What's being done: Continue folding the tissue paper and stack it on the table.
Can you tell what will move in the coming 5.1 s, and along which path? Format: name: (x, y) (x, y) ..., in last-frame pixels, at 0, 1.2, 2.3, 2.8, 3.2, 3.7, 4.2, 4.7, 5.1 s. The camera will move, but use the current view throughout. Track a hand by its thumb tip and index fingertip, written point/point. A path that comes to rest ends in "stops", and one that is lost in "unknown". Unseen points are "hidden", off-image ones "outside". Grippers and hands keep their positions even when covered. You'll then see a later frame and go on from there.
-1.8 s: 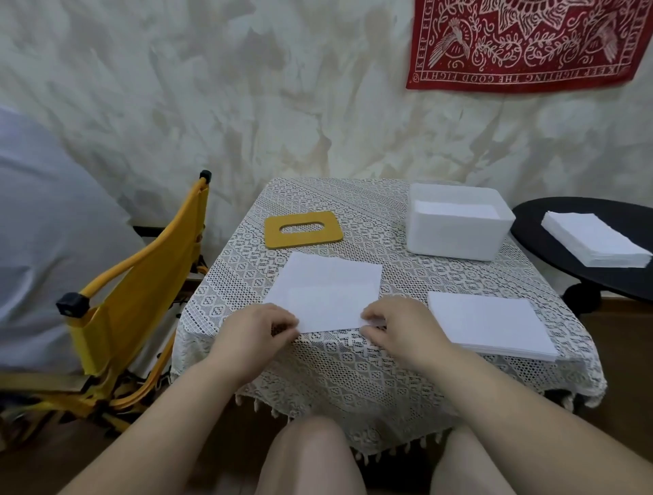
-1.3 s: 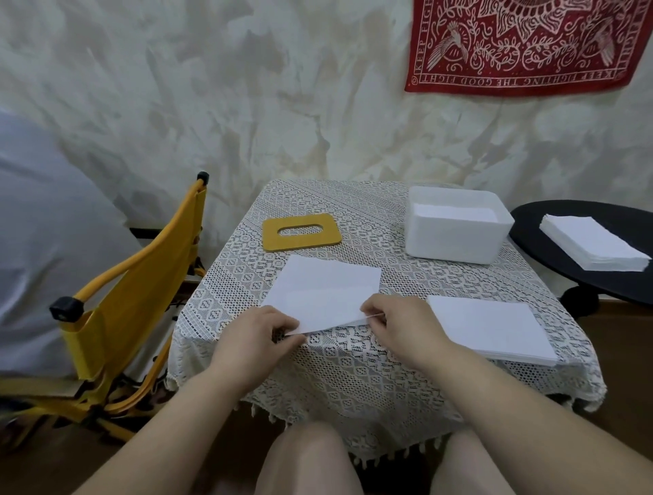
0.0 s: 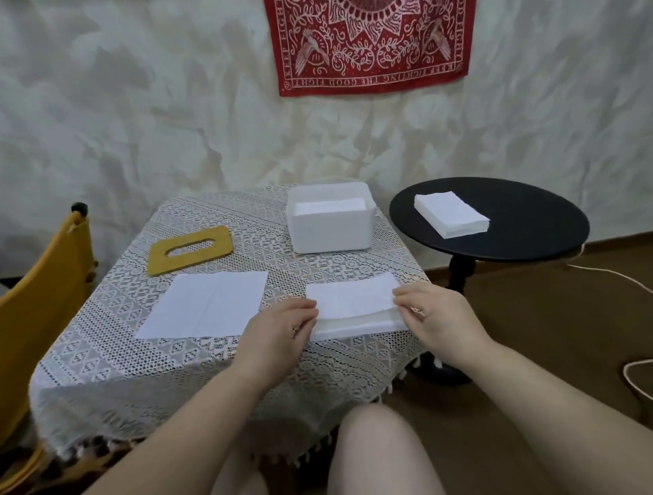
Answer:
white tissue sheet: (352, 296) (352, 304) (355, 305) (355, 305) (367, 305) stops
white tissue sheet: (207, 304) (207, 304) (207, 304) (207, 304) (207, 304) (207, 304) (206, 318) (192, 320) (142, 258)
left hand: (311, 323)/(317, 314) (314, 336)/(317, 321) (313, 335)/(314, 328) (316, 336)/(314, 330) (222, 328)/(221, 314) (178, 338)/(171, 324) (167, 342)/(167, 322) (120, 302)/(117, 304) (114, 237)/(118, 237)
right hand: (402, 315)/(394, 306) (400, 331)/(396, 322) (402, 331)/(404, 328) (401, 332)/(405, 325) (287, 317)/(291, 304) (228, 325)/(237, 327) (204, 348)/(214, 352) (229, 312)/(227, 304) (236, 283)/(231, 263)

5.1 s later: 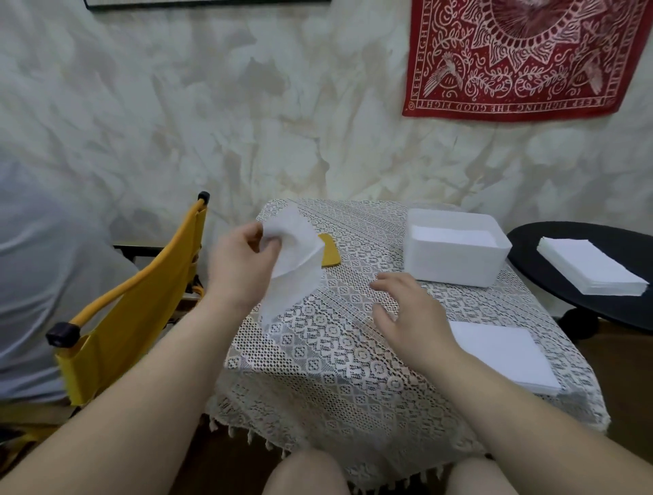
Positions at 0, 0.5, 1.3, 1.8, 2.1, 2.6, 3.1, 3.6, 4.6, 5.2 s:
white tissue sheet: (290, 260) (330, 359) (310, 335) (308, 331) (308, 324) (438, 267) (491, 339) (496, 350) hidden hidden
stack of folded white tissues: (500, 359) (500, 359) (500, 359) (500, 359) (500, 359) (500, 359) (500, 359) (500, 359) (488, 353) (471, 346)
left hand: (275, 237)/(282, 238) (286, 408)/(313, 388) (284, 371)/(284, 354) (276, 353)/(279, 344) (270, 340)/(273, 334) (392, 266)/(397, 262) (443, 361)/(447, 354) (456, 372)/(449, 350) (451, 389)/(448, 360) (433, 319)/(396, 301)
right hand: (372, 302)/(366, 280) (393, 400)/(372, 362) (338, 348)/(341, 338) (338, 337)/(342, 338) (347, 331)/(342, 327) (484, 271)/(478, 264) (542, 373)/(534, 362) (544, 383)/(541, 374) (544, 380)/(535, 369) (498, 376)/(492, 364)

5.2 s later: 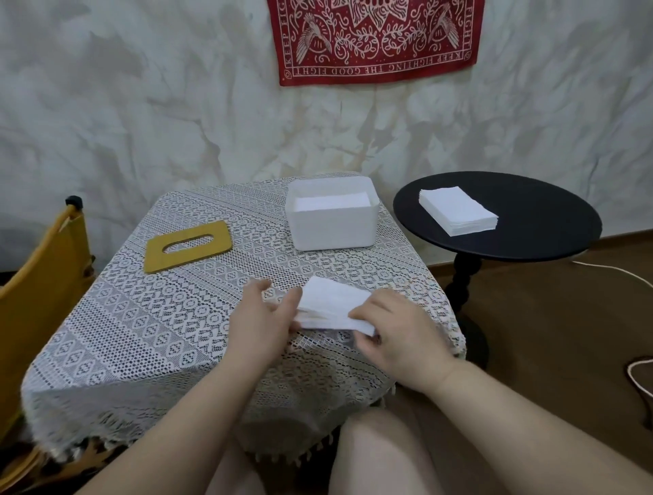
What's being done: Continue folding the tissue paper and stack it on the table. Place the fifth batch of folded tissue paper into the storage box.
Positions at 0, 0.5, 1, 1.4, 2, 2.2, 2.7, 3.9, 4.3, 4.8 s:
stack of folded white tissues: (337, 305) (305, 307) (298, 287) (287, 283) (286, 277) (287, 277) (266, 266) (294, 287) (292, 278) (323, 239)
left hand: (298, 287)/(269, 277) (294, 289)/(263, 276) (277, 279)/(282, 260) (267, 275)/(268, 258) (269, 259)/(272, 248) (270, 263)/(272, 248) (249, 256)/(250, 246) (252, 275)/(260, 272) (251, 262)/(259, 256) (261, 217)/(269, 231)
right hand: (357, 327)/(353, 318) (311, 336)/(308, 323) (311, 274)/(332, 229) (301, 279)/(291, 258) (292, 264)/(293, 243) (303, 277)/(295, 249) (293, 289)/(293, 281) (318, 286)/(320, 264) (315, 265)/(315, 253) (352, 241)/(347, 232)

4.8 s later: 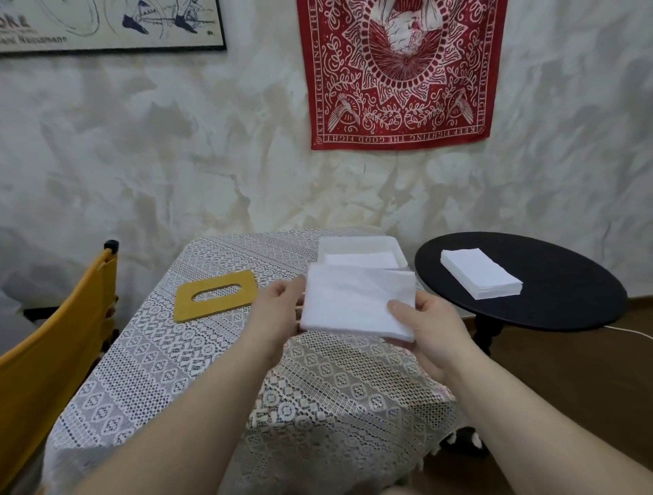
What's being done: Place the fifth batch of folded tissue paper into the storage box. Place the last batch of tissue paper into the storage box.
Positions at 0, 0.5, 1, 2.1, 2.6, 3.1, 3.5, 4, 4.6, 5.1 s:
stack of folded white tissues: (359, 301) (413, 285) (404, 279) (312, 296) (310, 304) (301, 283) stops
white plastic storage box: (361, 257) (351, 267) (331, 287) (313, 332) (312, 332) (309, 326) (311, 325) (305, 298) (297, 299) (297, 299)
left hand: (301, 278)/(307, 291) (317, 263)/(321, 276) (275, 283)/(276, 300) (245, 306)/(253, 290) (259, 301)/(265, 288) (286, 334)/(278, 343) (279, 338)/(277, 338) (278, 301)/(275, 299) (410, 274)/(426, 262) (456, 284)/(460, 276)
right hand: (388, 306)/(383, 296) (439, 284)/(436, 273) (436, 280)/(434, 269) (323, 292)/(325, 290) (331, 290)/(346, 286) (325, 329)/(336, 329) (338, 329)/(337, 322) (330, 296)/(329, 292) (481, 275)/(475, 267) (487, 289)/(481, 275)

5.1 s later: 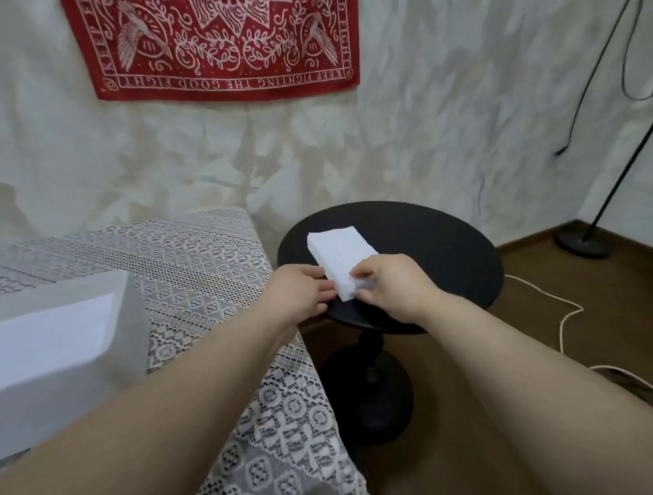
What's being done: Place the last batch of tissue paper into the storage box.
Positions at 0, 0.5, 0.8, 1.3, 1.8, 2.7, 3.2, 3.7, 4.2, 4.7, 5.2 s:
batch of white tissues: (343, 254) (343, 255) (342, 255) (342, 255) (341, 252) (341, 217) (230, 293) outside outside outside outside
left hand: (315, 288)/(323, 273) (326, 289)/(331, 275) (327, 286)/(332, 274) (325, 289)/(329, 275) (325, 286)/(332, 262) (329, 238)/(336, 247) (214, 304)/(221, 293) outside outside outside outside
right hand: (354, 288)/(349, 267) (357, 285)/(349, 272) (353, 283)/(347, 275) (355, 275)/(350, 277) (343, 281)/(344, 271) (381, 220)/(371, 215) (263, 310)/(285, 247) (68, 485)/(74, 440) outside outside outside

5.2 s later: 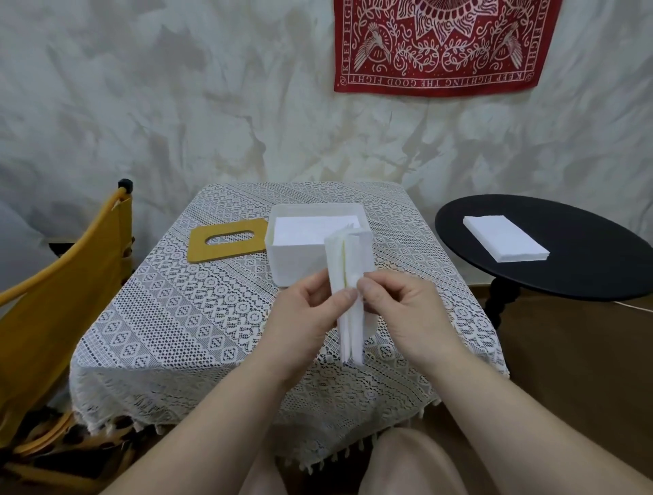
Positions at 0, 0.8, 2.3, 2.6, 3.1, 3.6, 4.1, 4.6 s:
batch of white tissues: (349, 294) (338, 284) (340, 283) (342, 300) (329, 263) (334, 287) (321, 286) (311, 263)
left hand: (358, 295)/(358, 268) (322, 274)/(327, 257) (307, 293)/(310, 275) (307, 302)/(310, 290) (305, 256)/(313, 242) (321, 266)/(325, 250) (303, 269)/(305, 254) (273, 254)/(269, 252)
right hand: (358, 283)/(350, 279) (346, 275)/(348, 252) (373, 284)/(368, 270) (376, 303)/(367, 282) (356, 291)/(357, 275) (348, 279)/(340, 253) (340, 304)/(333, 285) (333, 277)/(333, 258)

